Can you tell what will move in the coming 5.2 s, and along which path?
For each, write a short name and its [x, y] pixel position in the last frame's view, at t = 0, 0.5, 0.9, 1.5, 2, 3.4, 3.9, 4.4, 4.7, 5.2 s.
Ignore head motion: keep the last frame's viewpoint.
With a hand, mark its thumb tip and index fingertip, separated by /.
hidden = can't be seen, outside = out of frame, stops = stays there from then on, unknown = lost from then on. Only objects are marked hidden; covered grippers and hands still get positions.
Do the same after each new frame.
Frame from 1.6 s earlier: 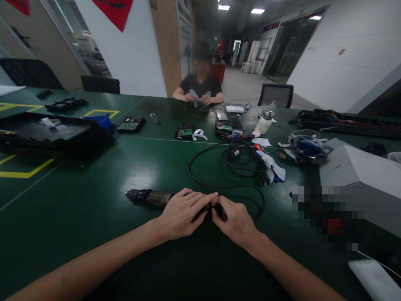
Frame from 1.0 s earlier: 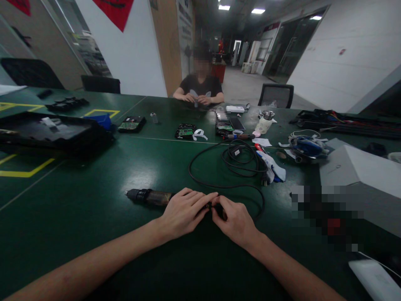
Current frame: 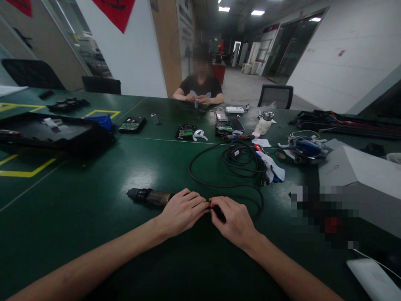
black electric screwdriver: [165, 199] [87, 196] [60, 197] [17, 199] [85, 193] [153, 192] [150, 198] [157, 202] stops
black power cable: [213, 186] [193, 194] [173, 184] [146, 171] [207, 169] [206, 186] [205, 178] [209, 188] stops
left hand: [207, 210]/[209, 205] [128, 204]/[136, 200] unknown
right hand: [214, 211]/[210, 206] [221, 218]/[214, 216] [223, 217]/[214, 217] [222, 218]/[214, 218] [212, 223]/[202, 217] [206, 232]/[199, 224] [212, 213]/[204, 204] [213, 213]/[206, 209] [215, 209]/[211, 205] [215, 204]/[211, 201]

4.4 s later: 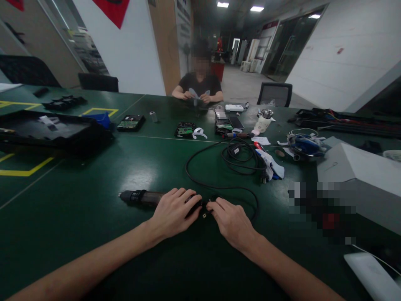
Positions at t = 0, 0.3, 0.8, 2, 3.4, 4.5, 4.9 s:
right hand: [214, 210]/[207, 206] [216, 206]/[212, 202] [216, 201]/[212, 198] [216, 203]/[211, 202] [214, 207]/[210, 204] stops

